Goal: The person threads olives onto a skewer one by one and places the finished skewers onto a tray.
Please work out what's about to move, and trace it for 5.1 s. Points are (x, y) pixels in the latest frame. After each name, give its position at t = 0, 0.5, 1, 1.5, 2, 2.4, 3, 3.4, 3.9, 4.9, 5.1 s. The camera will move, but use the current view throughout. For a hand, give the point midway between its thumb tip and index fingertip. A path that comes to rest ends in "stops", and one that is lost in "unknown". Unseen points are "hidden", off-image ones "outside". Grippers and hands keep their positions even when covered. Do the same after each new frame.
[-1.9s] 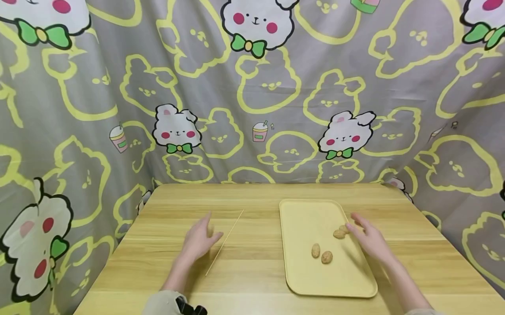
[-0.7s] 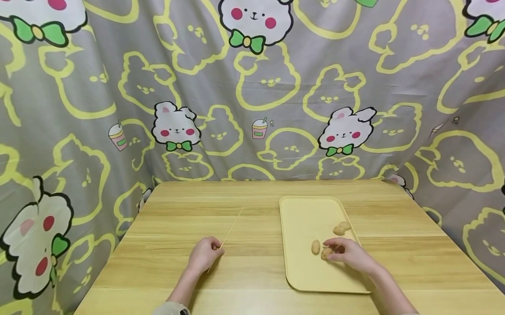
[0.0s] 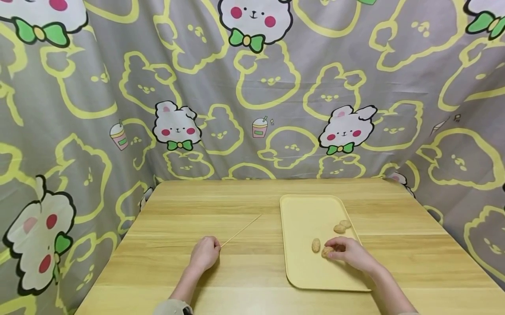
thin wooden skewer: (234, 236) (235, 230) (246, 233) (255, 234) (261, 237) (264, 237) (265, 238) (266, 237) (268, 236) stops
tan olive: (327, 252) (328, 250) (327, 239) (319, 229) (310, 226) (307, 227) (305, 231) stops
left hand: (218, 250) (217, 246) (224, 247) (232, 245) (235, 247) (237, 246) (238, 246) (239, 245) (242, 244) (246, 242) (246, 243)
right hand: (328, 253) (329, 250) (328, 240) (320, 231) (311, 227) (309, 229) (306, 233) stops

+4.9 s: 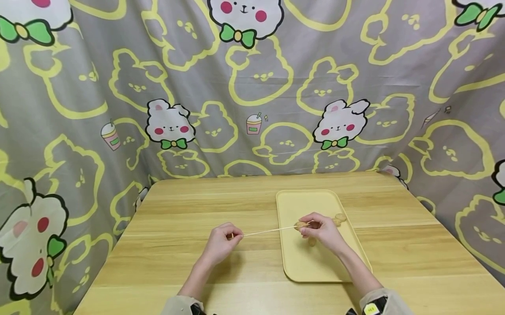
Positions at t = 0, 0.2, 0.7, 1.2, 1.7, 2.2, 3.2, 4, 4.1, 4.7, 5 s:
thin wooden skewer: (266, 231) (266, 231) (269, 233) (272, 231) (268, 231) (269, 229) (273, 230) (279, 232) (280, 232) (283, 234) (284, 233)
tan olive: (300, 226) (299, 226) (300, 228) (304, 227) (304, 227) (305, 225) (300, 228) (295, 231) (294, 232) stops
left hand: (242, 239) (243, 240) (247, 241) (250, 238) (243, 238) (243, 235) (246, 236) (252, 238) (253, 238) (257, 239) (258, 238)
right hand: (301, 228) (300, 228) (301, 229) (306, 229) (307, 229) (309, 228) (303, 231) (298, 233) (297, 234) (295, 237) (293, 237)

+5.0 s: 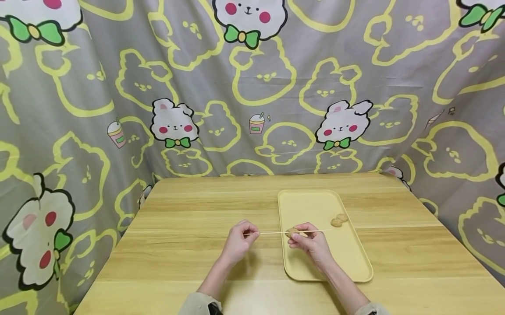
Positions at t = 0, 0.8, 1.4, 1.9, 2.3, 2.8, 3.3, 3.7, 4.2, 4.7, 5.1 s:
tan olive: (292, 232) (289, 231) (288, 231) (287, 232) (286, 233) (284, 233) (283, 235) (284, 235) (284, 234) (280, 230) (278, 232)
left hand: (260, 236) (261, 236) (263, 236) (265, 237) (265, 236) (266, 236) (267, 238) (268, 240) (270, 240) (266, 236) (263, 238)
right hand: (294, 235) (292, 234) (290, 235) (289, 235) (288, 235) (285, 235) (285, 236) (285, 238) (286, 236) (301, 226) (320, 225)

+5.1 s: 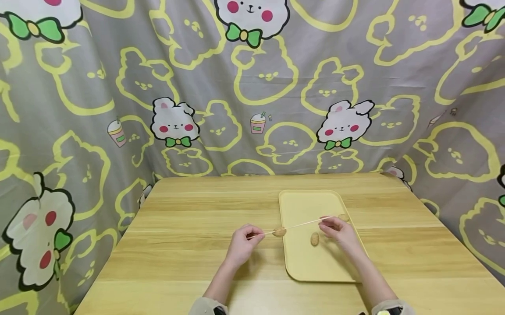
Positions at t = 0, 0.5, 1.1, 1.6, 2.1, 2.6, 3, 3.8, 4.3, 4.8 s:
thin wooden skewer: (289, 227) (289, 230) (288, 231) (285, 230) (281, 232) (279, 234) (279, 235) (281, 234) (284, 235) (283, 229)
tan olive: (279, 232) (279, 234) (278, 235) (274, 235) (271, 236) (269, 239) (268, 239) (271, 239) (273, 239) (272, 234)
tan olive: (315, 239) (314, 239) (319, 236) (323, 227) (327, 224) (328, 224) (327, 225) (320, 228) (315, 230) (313, 224)
left hand: (265, 238) (265, 240) (262, 240) (259, 240) (255, 242) (254, 244) (253, 244) (256, 244) (258, 245) (257, 240)
right hand: (322, 225) (315, 234) (317, 237) (324, 228) (329, 227) (330, 226) (329, 226) (320, 230) (317, 232) (317, 225)

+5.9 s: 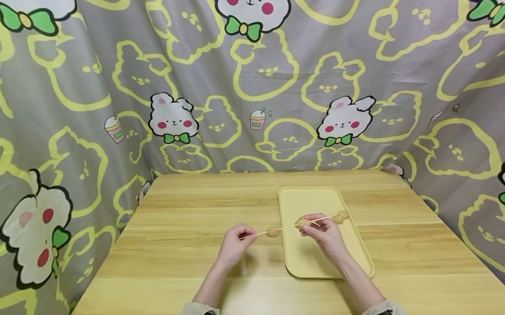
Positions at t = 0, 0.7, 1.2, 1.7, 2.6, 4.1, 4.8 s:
tan olive: (301, 224) (291, 229) (292, 228) (293, 229) (294, 227) (284, 226) (283, 228)
right hand: (306, 226) (295, 231) (296, 230) (296, 231) (298, 230) (348, 216) (339, 221)

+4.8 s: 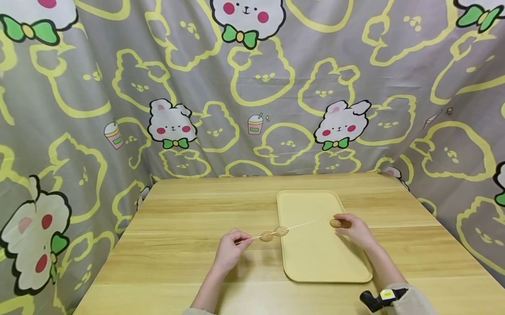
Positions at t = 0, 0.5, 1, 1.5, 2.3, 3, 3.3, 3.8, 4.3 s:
tan olive: (335, 223) (334, 226) (332, 222) (321, 222) (322, 222) (323, 223) (321, 225) (319, 226) (317, 225)
right hand: (337, 224) (335, 227) (333, 223) (323, 226) (324, 226) (327, 227) (325, 229) (322, 229) (320, 229)

